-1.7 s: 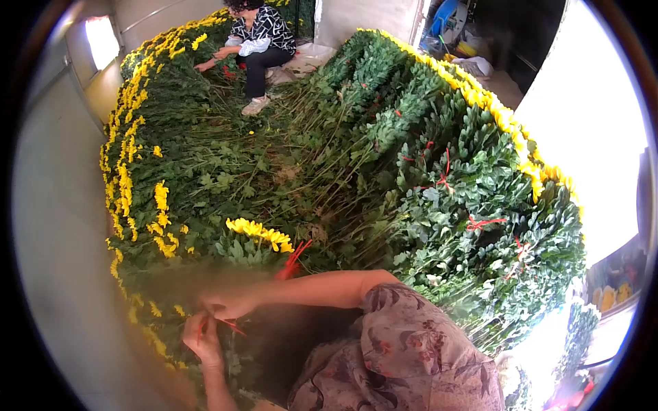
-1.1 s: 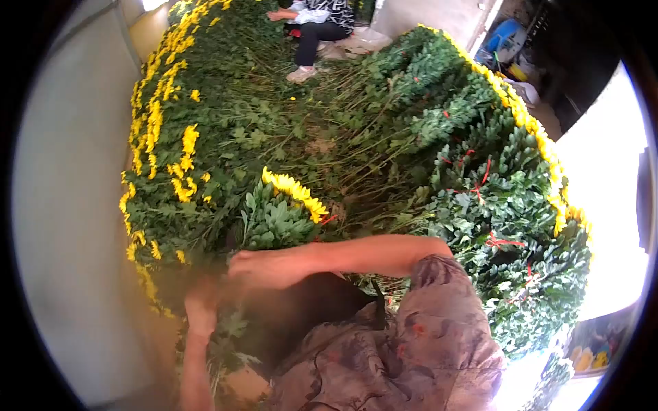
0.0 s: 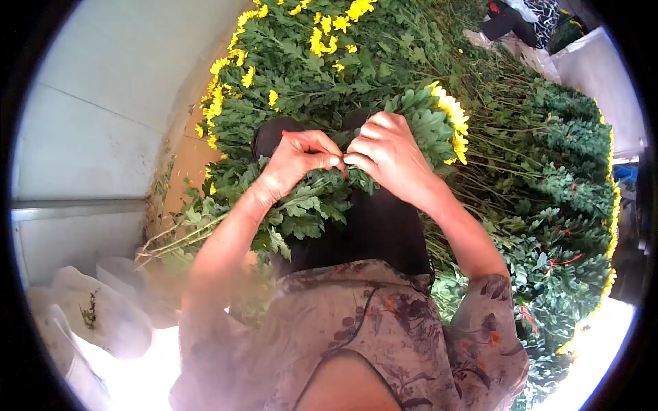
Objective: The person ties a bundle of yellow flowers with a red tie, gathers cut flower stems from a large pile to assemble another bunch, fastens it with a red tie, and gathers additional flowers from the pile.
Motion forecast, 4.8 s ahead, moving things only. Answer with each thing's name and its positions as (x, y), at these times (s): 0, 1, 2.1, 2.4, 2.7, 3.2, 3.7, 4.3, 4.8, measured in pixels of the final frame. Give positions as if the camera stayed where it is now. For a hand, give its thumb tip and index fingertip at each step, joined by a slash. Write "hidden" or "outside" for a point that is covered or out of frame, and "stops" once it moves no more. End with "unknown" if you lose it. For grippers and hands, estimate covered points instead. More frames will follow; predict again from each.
red tie: (340, 161) (337, 157) (347, 161) (347, 154) (346, 153) (346, 150) (346, 152) (337, 148) (345, 158)
left hand: (338, 160)/(338, 159) (337, 145)/(334, 135) (341, 142)/(336, 138) (340, 143)/(338, 139) (342, 139)/(346, 132) (342, 137)/(341, 131) (340, 154)/(348, 133) (320, 120)/(334, 134) (353, 169)/(347, 158)
right hand: (352, 158)/(360, 148) (354, 146)/(352, 135) (350, 146)/(348, 136) (361, 138)/(356, 132) (356, 139)/(350, 129) (356, 142)/(349, 134) (348, 146)/(353, 143) (349, 144)/(347, 143) (350, 147)/(346, 149)

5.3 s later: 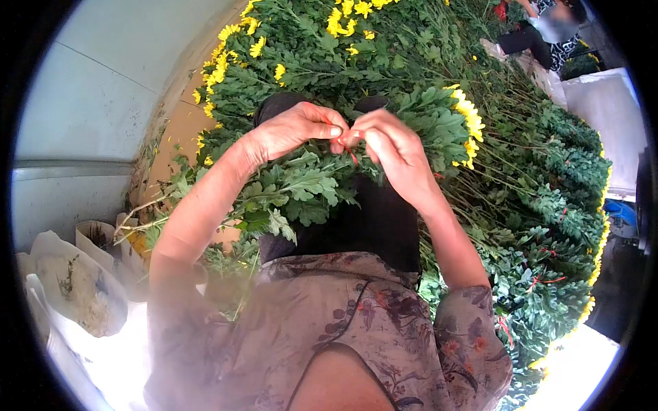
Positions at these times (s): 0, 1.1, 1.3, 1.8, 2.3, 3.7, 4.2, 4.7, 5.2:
yellow flower bunch: (334, 170) (344, 162) (330, 162) (325, 179) (353, 168) (536, 222) hidden hidden hidden
red tie: (344, 144) (350, 142) (343, 145) (356, 161) (417, 160) (549, 233) hidden hidden hidden
yellow flower bunch: hidden hidden hidden hidden hidden hidden hidden (241, 123) (247, 110)
left hand: (343, 131)/(346, 139) (325, 156)/(335, 151) (321, 185)/(319, 181) (267, 214)/(245, 166) (186, 247)/(164, 222) (171, 132)/(171, 129) (187, 75)/(185, 64) (288, 162)/(287, 152) (270, 121)/(255, 135)
right hand: (355, 146)/(353, 143) (362, 137)/(368, 131) (359, 135)/(366, 126) (377, 172)/(346, 131) (429, 175)/(406, 140) (556, 248)/(563, 230) (453, 101)/(451, 83) (286, 134)/(276, 111) (295, 123)/(302, 116)

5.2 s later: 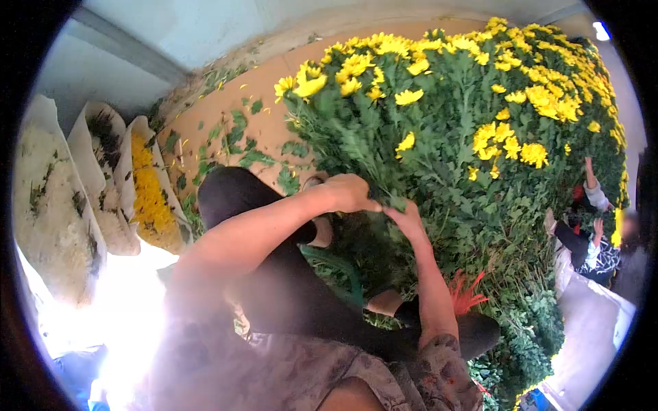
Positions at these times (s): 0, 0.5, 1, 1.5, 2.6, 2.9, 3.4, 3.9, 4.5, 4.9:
yellow flower bunch: (355, 159) (386, 155) (404, 161) (384, 153) (397, 150) (394, 151) (290, 172) (316, 151) (315, 140) (264, 154)
left hand: (376, 213)/(349, 204) (394, 148)/(390, 147) (414, 165)/(408, 163) (397, 132)/(398, 141) (396, 126)/(406, 146) (405, 142)/(405, 155) (283, 125)/(297, 128) (321, 125)/(336, 137) (334, 126)/(330, 134) (256, 106)/(263, 102)
right hand: (385, 209)/(391, 199) (426, 216)/(430, 212) (430, 207)/(432, 204) (464, 197)/(460, 201) (408, 212)/(419, 203) (403, 210)/(414, 201) (392, 201)/(407, 189) (399, 191)/(400, 184) (366, 219)/(365, 207) (417, 182)/(434, 171)

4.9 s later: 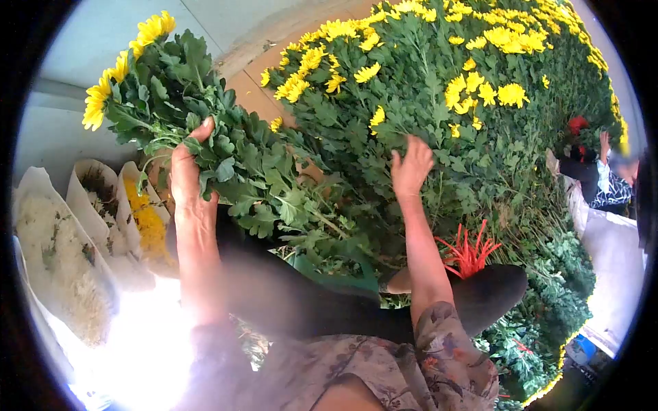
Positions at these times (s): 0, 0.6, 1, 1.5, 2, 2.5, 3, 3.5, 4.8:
yellow flower bunch: (226, 159) (255, 140) (266, 131) (287, 119) (327, 116) (338, 117) (317, 97) (315, 111) (206, 141)
left hand: (207, 120)/(215, 115) (240, 110)/(250, 108) (261, 104)/(270, 102) (283, 92)/(291, 95) (325, 90)/(331, 93) (341, 94)/(347, 100) (319, 85)/(324, 92) (324, 82)/(331, 87) (160, 130)/(192, 111)
right hand: (397, 152)/(409, 137) (400, 143)/(405, 132) (388, 133)/(398, 131) (492, 81)/(483, 85) (535, 183)/(535, 171) (512, 87)/(519, 93) (420, 71)/(428, 69) (429, 121)/(417, 116) (361, 131)/(371, 122)

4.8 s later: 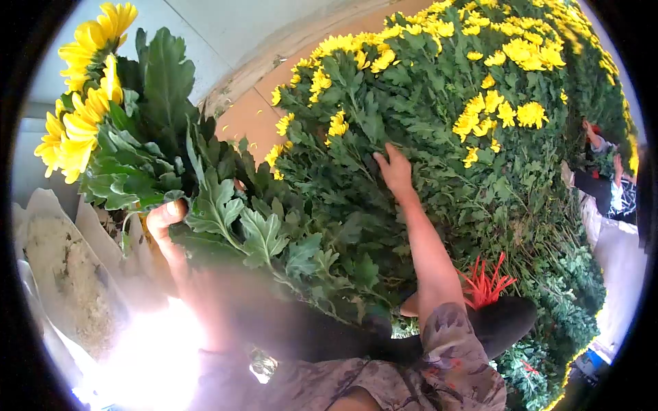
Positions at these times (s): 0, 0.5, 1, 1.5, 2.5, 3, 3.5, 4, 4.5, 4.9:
yellow flower bunch: (211, 200) (209, 199) (230, 178) (267, 158) (225, 228) (190, 257) (192, 246) (198, 251) stops
left hand: (160, 195)/(193, 164) (177, 179)/(198, 156) (206, 156)/(232, 142) (249, 156)/(247, 127) (187, 196)/(199, 178) (118, 240)/(132, 203) (126, 242)/(138, 205) (140, 245)/(149, 208) stops
right hand: (376, 157)/(387, 147) (429, 175)/(418, 149) (388, 231)/(388, 209) (343, 259)/(344, 223) (319, 160)/(330, 106) (373, 204)/(380, 186) (353, 163)/(365, 160) (406, 127)/(415, 95) (366, 183)/(360, 164) (369, 169)/(375, 157)

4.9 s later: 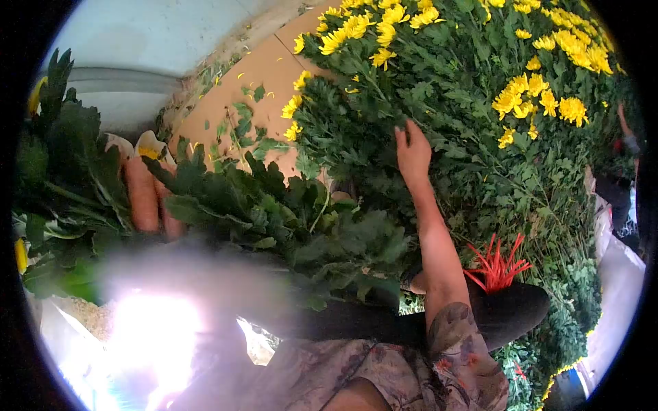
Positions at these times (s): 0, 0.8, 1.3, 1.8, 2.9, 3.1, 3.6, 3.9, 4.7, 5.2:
yellow flower bunch: (195, 211) (193, 178) (239, 112) (240, 103) (185, 200) (189, 169) (284, 104) (325, 102) hidden (525, 361)
left hand: (130, 209)/(136, 165) (150, 171)/(166, 130) (204, 88)/(220, 72) (214, 88)/(233, 72) (151, 183)/(160, 162) (164, 167)/(172, 148) (262, 92)/(274, 68) (303, 90)/(310, 71) unknown
right hand: (399, 131)/(407, 119) (397, 122)/(413, 109) (394, 146)/(395, 90) (257, 150)/(278, 108) (390, 173)/(389, 142) (435, 154)/(456, 119) (479, 180)/(504, 143) (428, 171)/(465, 113) unknown

